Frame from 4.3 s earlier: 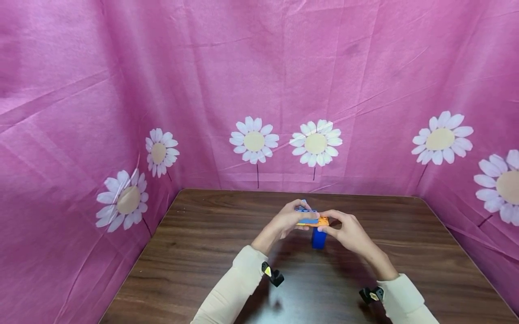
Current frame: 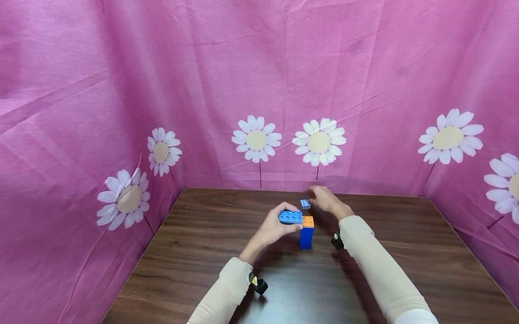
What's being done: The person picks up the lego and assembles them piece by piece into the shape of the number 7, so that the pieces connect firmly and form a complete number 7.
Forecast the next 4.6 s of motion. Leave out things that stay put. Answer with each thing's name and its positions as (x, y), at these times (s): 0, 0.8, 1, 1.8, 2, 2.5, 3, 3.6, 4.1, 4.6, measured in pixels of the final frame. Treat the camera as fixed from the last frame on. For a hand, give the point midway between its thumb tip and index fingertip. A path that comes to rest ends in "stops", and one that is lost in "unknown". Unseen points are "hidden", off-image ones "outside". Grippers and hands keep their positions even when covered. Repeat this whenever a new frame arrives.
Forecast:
right hand: (313, 197) (311, 210) (311, 211) (318, 208) (319, 207) (318, 208) (315, 214) stops

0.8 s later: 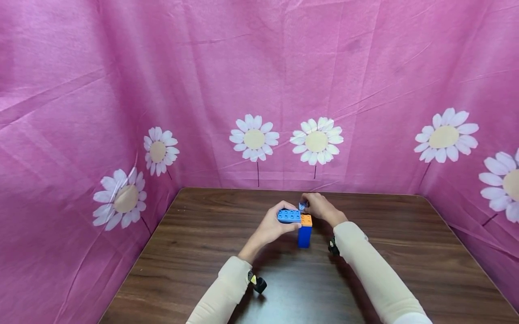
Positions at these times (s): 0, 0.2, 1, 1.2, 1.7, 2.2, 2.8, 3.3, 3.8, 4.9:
long sky blue lego brick: (289, 216) (290, 216) (290, 214) (291, 213) (290, 212) (291, 210) (291, 210) (292, 210) (292, 210) (289, 205)
small pale blue square lego brick: (302, 207) (304, 208) (311, 203) (312, 203) (312, 203) (307, 209) (307, 210) (307, 211) (307, 211) (306, 206)
left hand: (305, 220) (305, 220) (306, 218) (306, 217) (305, 216) (306, 215) (306, 215) (306, 215) (307, 214) (291, 206)

